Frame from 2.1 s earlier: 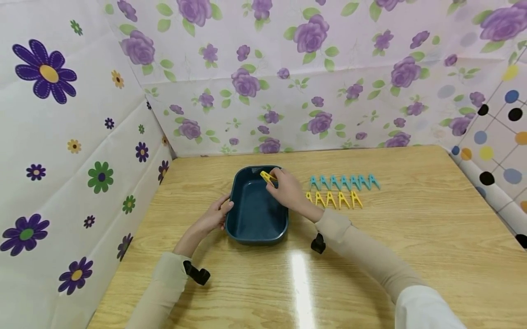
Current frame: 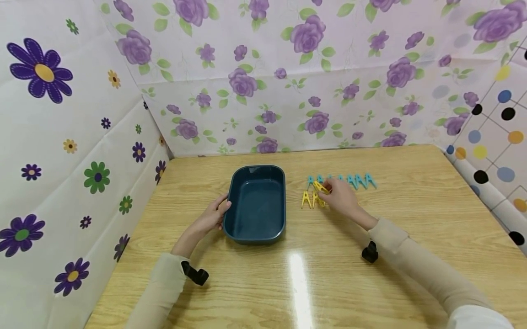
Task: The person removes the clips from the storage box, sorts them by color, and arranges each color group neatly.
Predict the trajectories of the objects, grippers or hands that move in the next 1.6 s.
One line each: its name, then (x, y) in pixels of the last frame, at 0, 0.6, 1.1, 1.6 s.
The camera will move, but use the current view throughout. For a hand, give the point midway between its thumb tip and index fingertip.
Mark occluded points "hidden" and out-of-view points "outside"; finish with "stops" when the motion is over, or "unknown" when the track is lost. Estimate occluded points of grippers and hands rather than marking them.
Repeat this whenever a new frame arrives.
yellow plastic clip: (319, 186) (344, 184) (359, 189) (364, 192)
right hand: (315, 190) (337, 188) (354, 196) (359, 198)

